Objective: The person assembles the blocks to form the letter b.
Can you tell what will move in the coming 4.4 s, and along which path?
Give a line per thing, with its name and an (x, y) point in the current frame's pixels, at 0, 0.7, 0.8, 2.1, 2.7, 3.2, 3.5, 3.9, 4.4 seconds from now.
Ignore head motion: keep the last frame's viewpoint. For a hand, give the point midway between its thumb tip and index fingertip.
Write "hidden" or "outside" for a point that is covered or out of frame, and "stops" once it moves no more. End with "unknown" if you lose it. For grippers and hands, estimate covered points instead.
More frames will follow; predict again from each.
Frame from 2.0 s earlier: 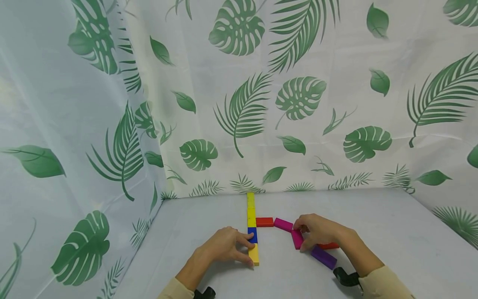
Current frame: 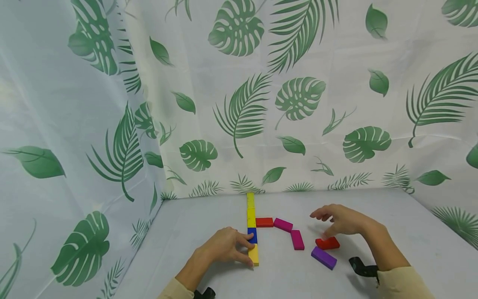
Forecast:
red rectangular block: (327, 243) (326, 243) (326, 243) (312, 226) (301, 236) (294, 241) (292, 246) (289, 251) (289, 256)
right hand: (323, 227) (329, 244) (329, 244) (313, 230) (301, 237) (295, 244) (294, 247) (291, 252) (289, 256)

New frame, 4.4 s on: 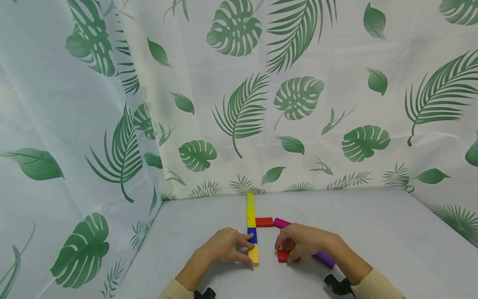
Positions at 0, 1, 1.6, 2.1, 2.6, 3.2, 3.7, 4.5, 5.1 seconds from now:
right hand: (288, 255) (292, 256) (294, 257) (294, 256) (294, 256) (299, 242) (308, 233) (318, 238) (319, 247)

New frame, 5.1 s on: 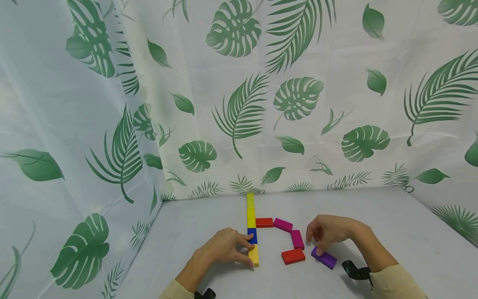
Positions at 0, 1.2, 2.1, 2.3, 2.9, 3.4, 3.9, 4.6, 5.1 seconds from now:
purple rectangular block: (324, 257) (323, 257) (322, 245) (319, 238) (301, 221) (289, 226) (281, 233) (274, 242) (270, 247)
right hand: (319, 247) (321, 250) (322, 241) (318, 236) (301, 222) (290, 225) (282, 231) (275, 240) (271, 247)

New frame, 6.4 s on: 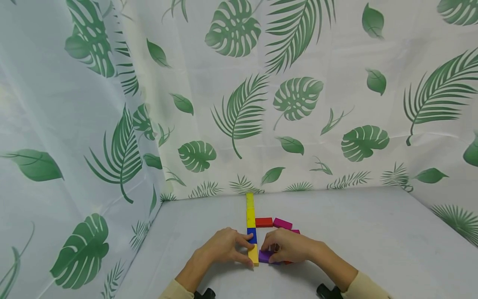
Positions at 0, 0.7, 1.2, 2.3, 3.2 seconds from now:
right hand: (271, 256) (291, 253) (293, 257) (286, 246) (286, 232)

